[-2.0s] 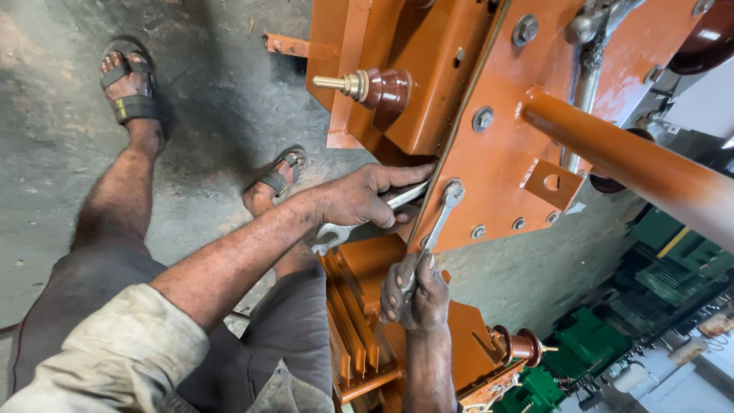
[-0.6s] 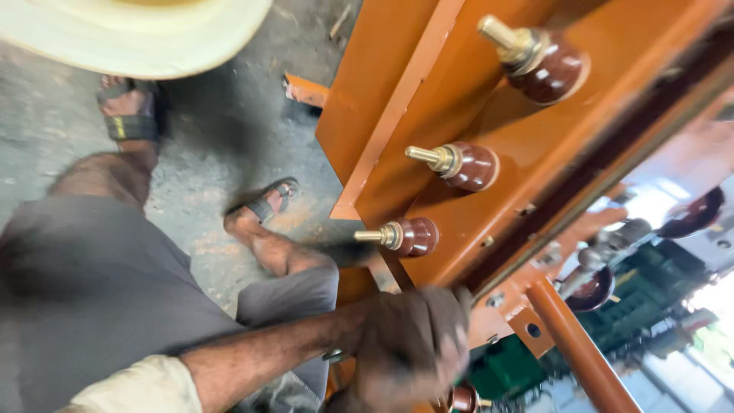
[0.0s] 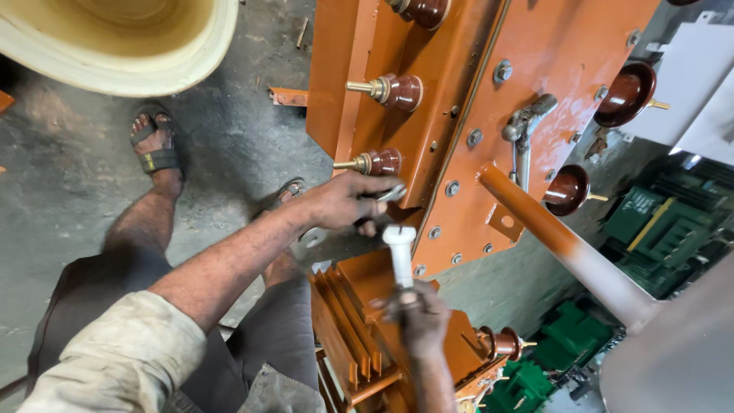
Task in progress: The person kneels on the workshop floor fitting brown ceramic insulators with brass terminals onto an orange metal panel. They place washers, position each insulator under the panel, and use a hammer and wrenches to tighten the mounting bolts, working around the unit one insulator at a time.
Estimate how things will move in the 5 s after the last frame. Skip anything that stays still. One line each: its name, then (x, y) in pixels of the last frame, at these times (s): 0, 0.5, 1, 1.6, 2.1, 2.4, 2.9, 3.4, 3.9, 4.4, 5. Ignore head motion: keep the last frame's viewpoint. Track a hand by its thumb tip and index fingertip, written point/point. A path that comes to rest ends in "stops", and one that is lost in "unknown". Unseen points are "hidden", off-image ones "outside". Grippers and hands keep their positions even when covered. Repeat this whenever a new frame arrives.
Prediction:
steel open-ended wrench: (403, 270) (461, 237) (453, 237) (438, 257) (395, 235) (369, 221) (446, 248) (442, 243) (448, 249) (433, 196) (348, 316)
steel open-ended wrench: (352, 213) (381, 203) (383, 224) (401, 248) (396, 238) (393, 233) (384, 216) (383, 219) (389, 226) (403, 226) (419, 227)
left hand: (387, 210)/(403, 186) (411, 198)/(431, 183) (422, 203)/(430, 194) (425, 242)/(443, 221) (430, 151)/(434, 158) (418, 232)/(430, 211) (412, 213)/(438, 191) (409, 216)/(436, 193) (421, 225)/(441, 196) (426, 232)/(446, 209) (434, 224)/(462, 195)
right hand: (406, 288)/(398, 284) (473, 247)/(465, 251) (465, 247)/(451, 270) (432, 276)/(422, 303) (449, 167)/(446, 162) (380, 259)/(361, 269) (457, 263)/(437, 277) (448, 258)/(425, 274) (450, 264)/(440, 290) (424, 160)/(416, 185) (325, 337)/(319, 340)

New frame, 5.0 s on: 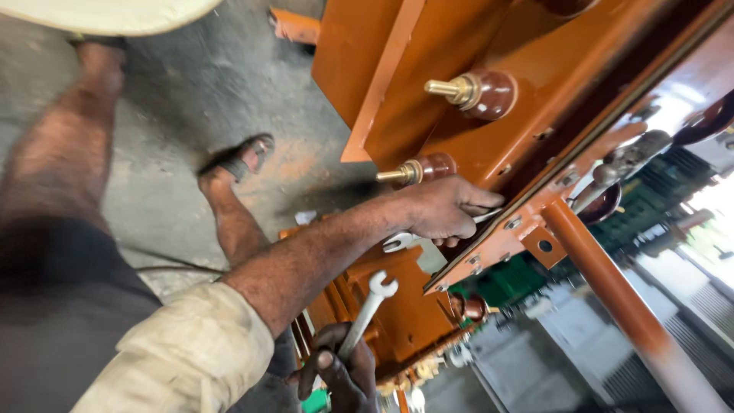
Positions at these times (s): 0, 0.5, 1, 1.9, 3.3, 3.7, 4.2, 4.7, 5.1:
steel open-ended wrench: (357, 327) hidden hidden (477, 314) (473, 228) (478, 229) (448, 229) (417, 239) (426, 255)
steel open-ended wrench: (442, 229) (487, 236) (465, 278) hidden (389, 236) (394, 229) (393, 225) (376, 237) (390, 172)
left hand: (462, 233)/(496, 201) (452, 258)/(469, 253) (446, 306)/(466, 272) (468, 297)/(463, 257) (475, 230)/(462, 208) (476, 230)/(462, 206) (475, 227)/(468, 210) (442, 233)/(446, 207) (450, 156)/(453, 138)
right hand: (333, 355)/(321, 346) (460, 306)/(445, 295) (506, 293)/(493, 291) (479, 324)/(472, 320) (458, 224)/(482, 231) (460, 221)/(478, 231) (444, 232)/(437, 243) (417, 254)/(412, 255) (423, 270)/(419, 253)

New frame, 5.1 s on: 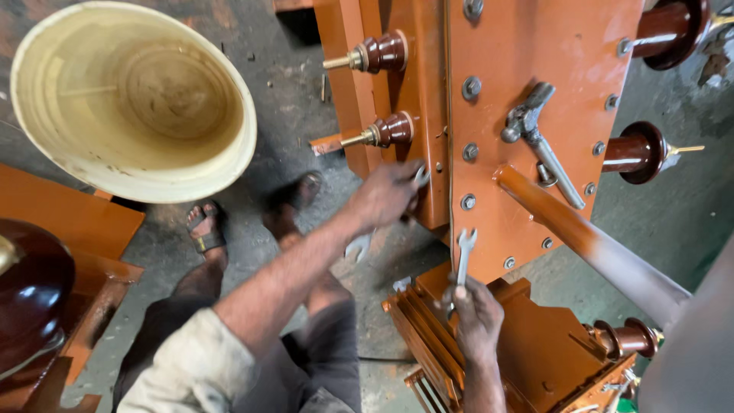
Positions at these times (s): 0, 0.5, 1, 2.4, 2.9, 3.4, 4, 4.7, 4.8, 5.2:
steel open-ended wrench: (461, 271) (468, 217) (456, 221) (471, 226) (392, 229) (481, 222) (474, 222) (467, 222) (461, 216) (455, 210)
steel open-ended wrench: (388, 212) (410, 182) (418, 196) (424, 215) (421, 194) (412, 211) (396, 247) (412, 201) (411, 198) (422, 216)
left hand: (423, 182)/(429, 168) (440, 156)/(454, 153) (446, 170)/(453, 165) (449, 181)/(459, 171) (450, 169)/(454, 174) (444, 185)/(458, 177) (457, 200)/(468, 187) (445, 176)/(465, 162) (437, 183)/(463, 158) (442, 213)/(470, 180)
right hand: (461, 284)/(456, 271) (475, 236)/(466, 232) (454, 242)/(441, 240) (472, 240)/(456, 244) (416, 235)/(386, 231) (485, 234)/(471, 245) (453, 65)/(437, 53) (472, 239)/(453, 261) (465, 234)/(443, 256) (447, 227)/(435, 249)

